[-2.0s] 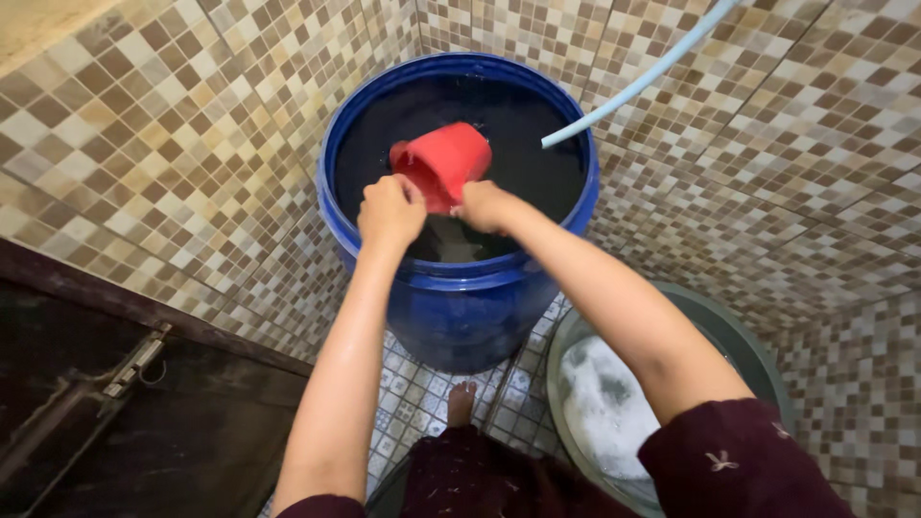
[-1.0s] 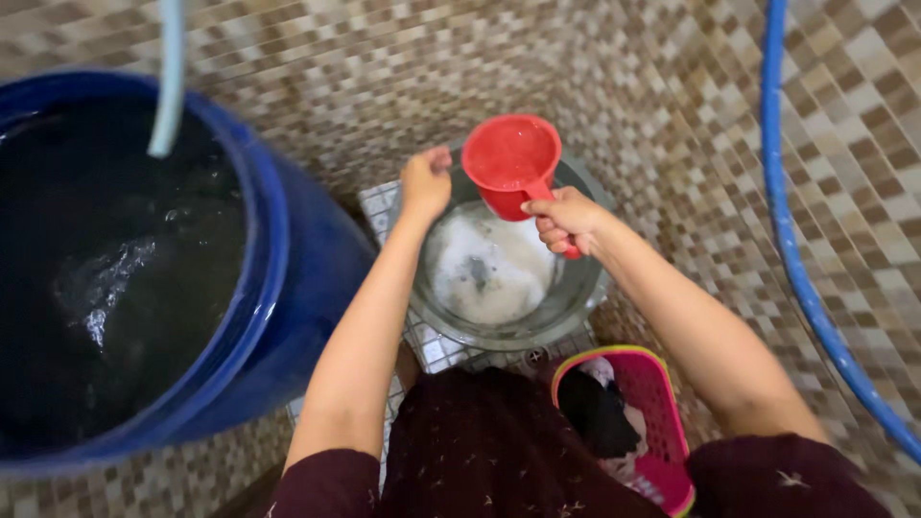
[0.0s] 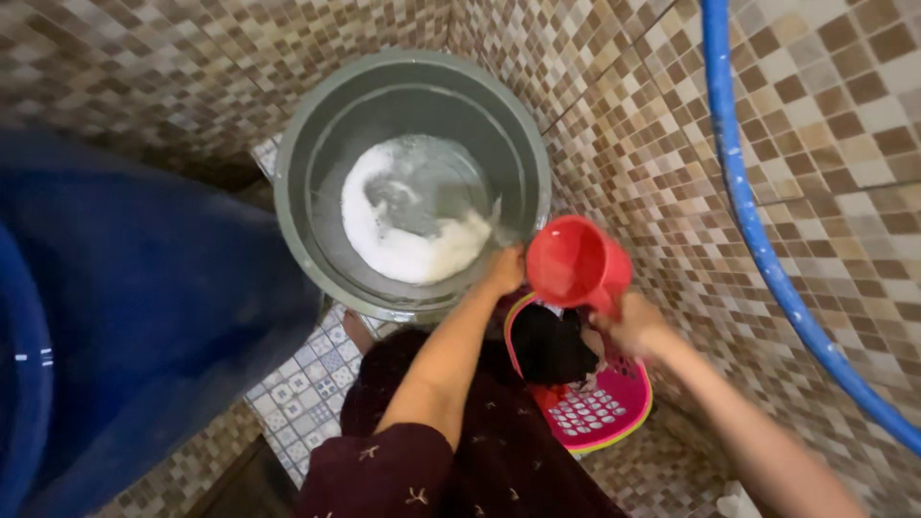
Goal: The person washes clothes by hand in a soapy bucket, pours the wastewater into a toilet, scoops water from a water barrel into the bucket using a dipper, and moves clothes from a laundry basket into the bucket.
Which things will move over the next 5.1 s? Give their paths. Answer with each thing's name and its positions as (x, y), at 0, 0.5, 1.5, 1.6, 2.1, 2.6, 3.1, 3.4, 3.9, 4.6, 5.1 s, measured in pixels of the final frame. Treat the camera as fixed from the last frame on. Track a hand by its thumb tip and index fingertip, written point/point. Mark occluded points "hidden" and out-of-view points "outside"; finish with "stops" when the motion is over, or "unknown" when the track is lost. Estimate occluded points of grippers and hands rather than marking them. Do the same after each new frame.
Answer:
red plastic dipper: (576, 263) (501, 271) (500, 109) (542, 123) (584, 185) (161, 43) outside outside stops
left hand: (523, 260)/(524, 256) (465, 286)/(469, 275) (399, 255)/(392, 241) (427, 259)/(424, 252) (525, 251)/(527, 229) (364, 208)/(355, 187) (189, 236)/(187, 224) (278, 253)/(280, 245) (441, 310)/(438, 287) (415, 296)/(423, 279) (387, 225)/(395, 222)
right hand: (594, 315)/(615, 316) (529, 324)/(535, 302) (482, 165)/(497, 168) (524, 182)/(540, 181) (583, 266)/(601, 260) (271, 179)/(257, 133) outside (145, 162)/(135, 162) (509, 297)/(503, 285) (483, 281)/(469, 270) (452, 191)/(447, 194)

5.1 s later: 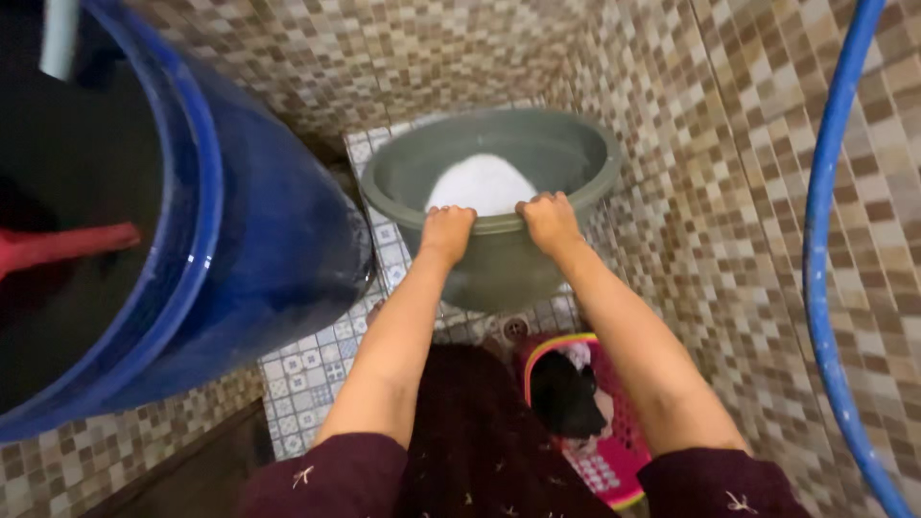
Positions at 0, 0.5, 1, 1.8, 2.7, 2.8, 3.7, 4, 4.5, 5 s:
grey-green wash bucket: (492, 204) (525, 267) (523, 274) (524, 255) (506, 233) (497, 211) (486, 181) (490, 195) (485, 195) (475, 206)
left hand: (458, 229)/(465, 229) (461, 219)/(469, 212) (456, 221)/(467, 219) (427, 205)/(433, 192) (448, 220)/(451, 191) (458, 230)/(458, 197) (442, 274)/(454, 268) (444, 301)/(459, 283) (445, 305)/(449, 283) (422, 245)/(435, 230)
right hand: (528, 217)/(522, 218) (530, 189)/(524, 194) (522, 196)/(514, 201) (479, 156)/(479, 157) (505, 160)/(500, 161) (522, 177)/(517, 172) (506, 275)/(503, 267) (511, 304)/(508, 290) (510, 303)/(502, 289) (487, 259)/(479, 251)

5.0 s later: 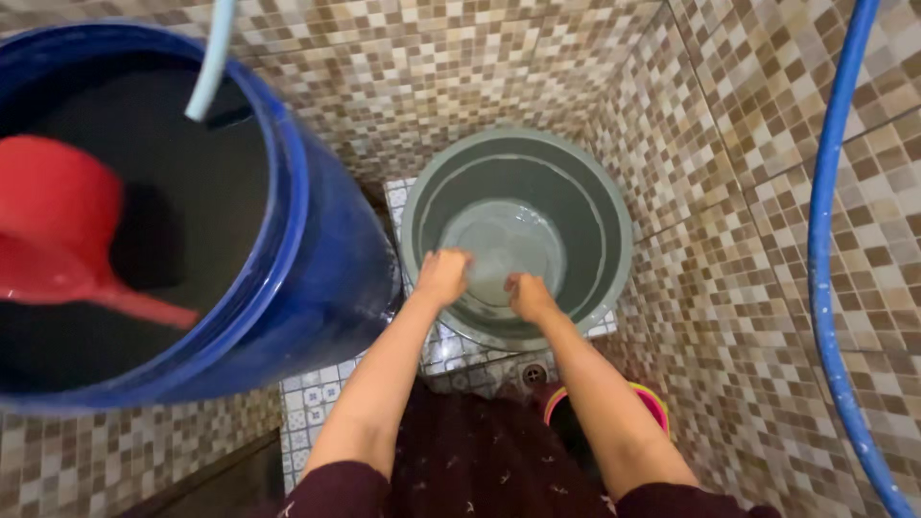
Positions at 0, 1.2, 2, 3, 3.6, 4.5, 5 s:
plain black garment: (570, 432) (570, 432) (570, 432) (570, 432) outside (692, 397) (523, 267)
left hand: (458, 276)/(471, 263) (484, 230)/(489, 225) (534, 277)/(543, 274) (599, 487)/(606, 486) (576, 482)/(601, 467) (621, 323)/(628, 302) (492, 238)/(484, 217)
right hand: (516, 295)/(509, 287) (512, 230)/(507, 226) (560, 301)/(558, 294) (569, 508)/(616, 507) (617, 498)/(618, 491) (751, 423)/(767, 437) (563, 271)/(588, 251)

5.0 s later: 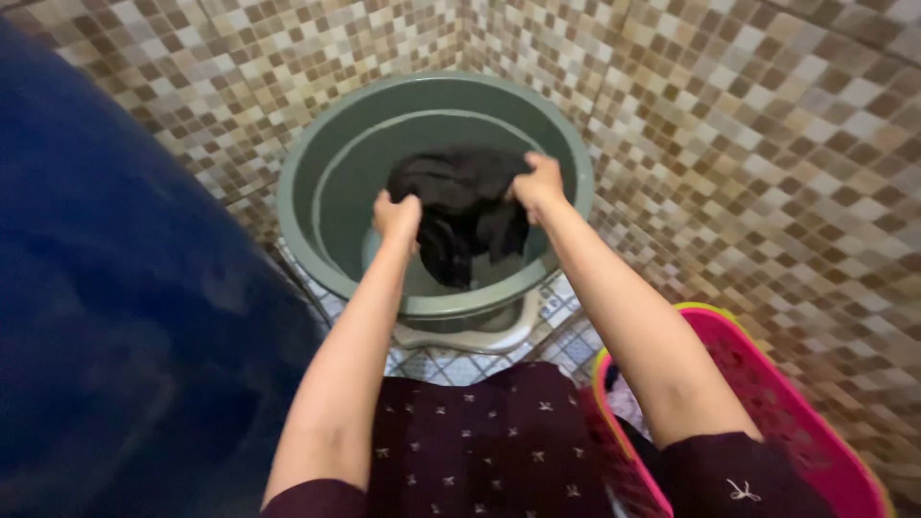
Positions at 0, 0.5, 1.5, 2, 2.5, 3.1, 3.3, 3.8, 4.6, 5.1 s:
grey-green wash bucket: (435, 199) (435, 199) (428, 236) (450, 234) (421, 253) stops
plain black garment: (460, 209) (472, 264) (490, 289) stops
small grey-white cloth: (712, 430) (712, 430) (712, 430) (712, 430) (712, 430) (677, 370) (627, 286) (445, 233) (453, 309) (453, 309)
left hand: (409, 197)/(390, 184) (461, 252)/(443, 253) (505, 324)/(500, 310) (539, 330)/(526, 304) (640, 375)/(644, 352) (667, 397)/(692, 335) (606, 288)/(612, 255) (424, 223)/(407, 207) (686, 406)/(694, 403) (635, 442)/(636, 422)
right hand: (508, 189)/(523, 155) (506, 245)/(516, 222) (552, 239)/(577, 211) (588, 248)/(604, 222) (664, 470)/(670, 437) (669, 370)/(668, 361) (625, 271)/(633, 261) (467, 230)/(466, 215) outside/(646, 489) (639, 461)/(644, 465)

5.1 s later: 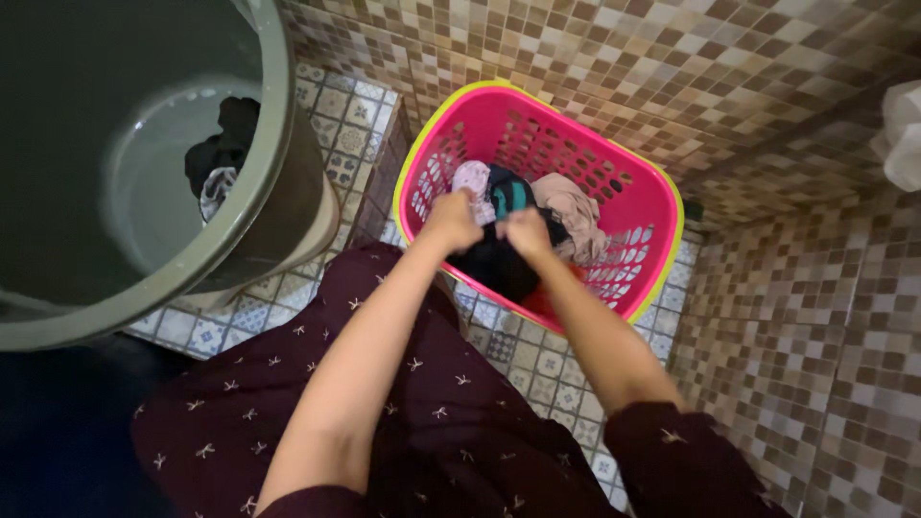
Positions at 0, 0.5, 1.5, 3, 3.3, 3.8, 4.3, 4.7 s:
black and orange garment: (497, 265) (512, 158) outside (136, 214) stops
black and teal garment: (514, 199) (514, 199) (514, 199) (514, 199) (514, 199) (499, 218) (502, 206) (395, 57)
left hand: (478, 220)/(474, 199) (495, 181)/(478, 143) outside (463, 107)/(469, 97) (467, 160)/(472, 149) (402, 182)/(406, 172) (455, 219)/(449, 133) (328, 77)/outside
right hand: (500, 227)/(506, 227) (597, 135)/(578, 131) outside (519, 130)/(510, 133) (506, 246)/(518, 197) (495, 227)/(516, 210) (523, 161)/(521, 150) outside

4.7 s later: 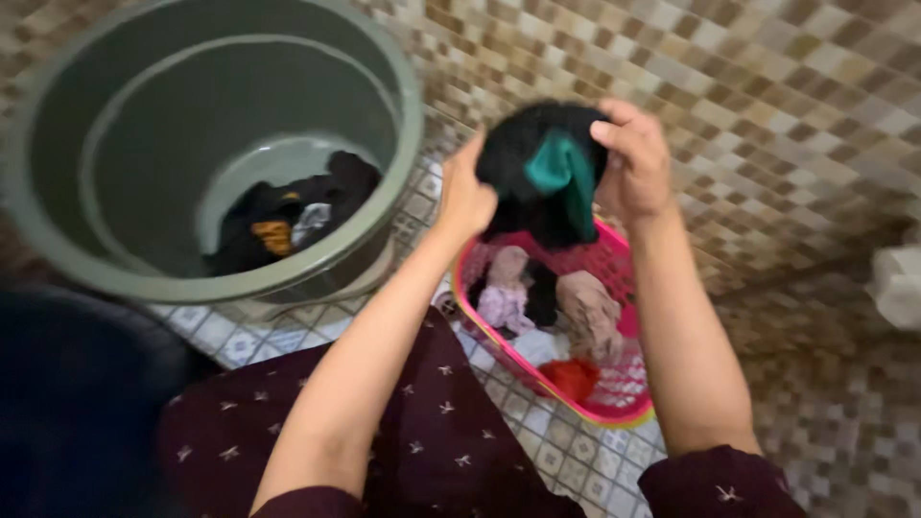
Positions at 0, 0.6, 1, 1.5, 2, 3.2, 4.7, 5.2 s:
black and teal garment: (544, 173) (256, 122) (270, 185) (230, 174) (230, 174) (230, 174) (230, 174) hidden
beige garment: (589, 315) (589, 315) (589, 315) (589, 315) (575, 331) (578, 323) outside (200, 134)
left hand: (486, 174)/(488, 122) (160, 114)/(123, 87) (218, 170)/(200, 164) (496, 195)/(510, 176) (544, 325)/(552, 321) (536, 341)/(536, 304) (294, 20)/outside (120, 107)/(108, 93)
right hand: (599, 128)/(579, 116) (266, 107)/(264, 95) (238, 128)/(233, 134) (523, 180)/(522, 170) (579, 348)/(596, 321) (604, 319)/(599, 321) (404, 32)/outside (239, 115)/(240, 99)

